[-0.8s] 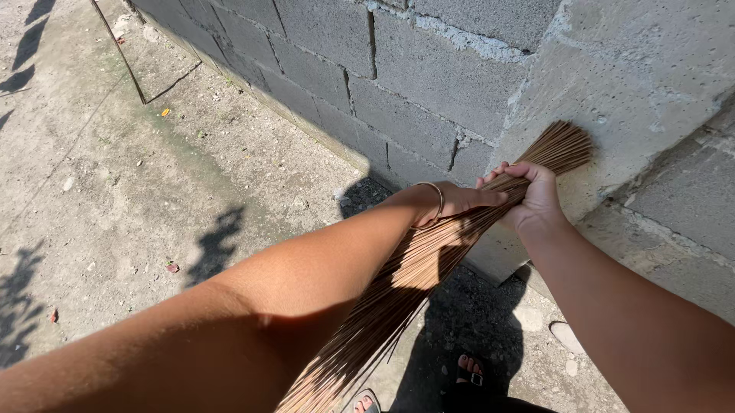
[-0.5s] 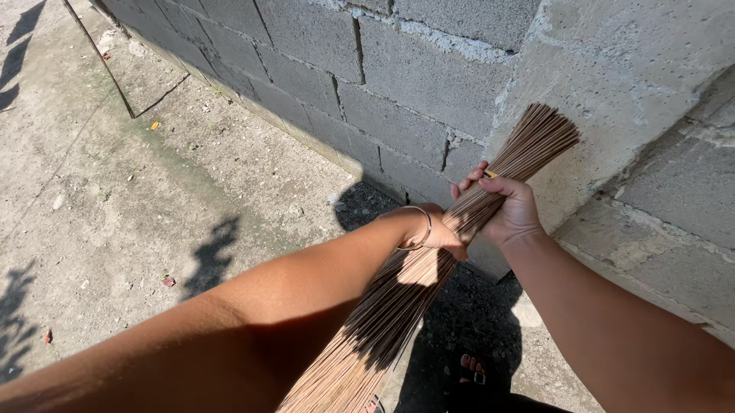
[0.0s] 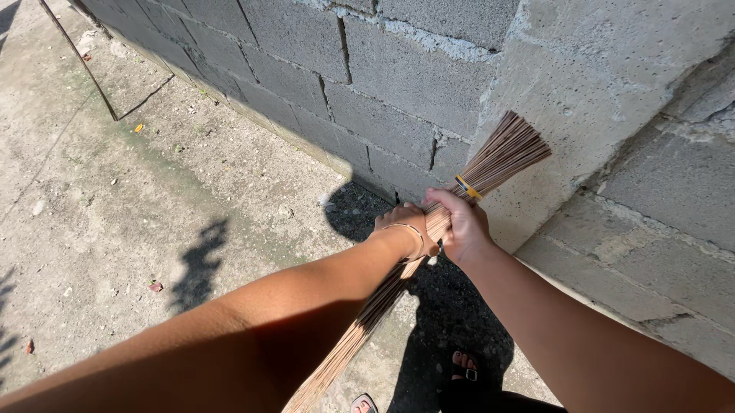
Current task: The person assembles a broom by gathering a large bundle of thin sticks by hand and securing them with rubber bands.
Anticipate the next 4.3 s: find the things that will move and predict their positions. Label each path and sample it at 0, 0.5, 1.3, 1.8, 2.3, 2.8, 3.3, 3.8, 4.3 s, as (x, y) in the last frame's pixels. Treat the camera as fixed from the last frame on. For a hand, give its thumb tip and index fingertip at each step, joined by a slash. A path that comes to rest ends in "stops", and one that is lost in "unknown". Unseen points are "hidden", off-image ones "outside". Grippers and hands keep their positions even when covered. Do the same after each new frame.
bundle of thin brown sticks: (402, 270) (400, 270) (408, 265) (409, 268) (414, 263) (410, 263) (392, 289) (320, 401) outside
left hand: (437, 251)/(411, 217) (451, 266)/(425, 251) (426, 169)/(424, 206) (420, 171)/(423, 210) (415, 163)/(424, 202) (416, 175)/(422, 213) (384, 235)/(394, 252) (372, 322)/(399, 359) outside
right hand: (432, 194)/(435, 191) (451, 201)/(445, 209) (466, 159)/(462, 162) (471, 165)/(470, 168) (465, 180)/(465, 180) (461, 167)/(463, 165) (399, 214)/(403, 207) (392, 266)/(385, 269) outside

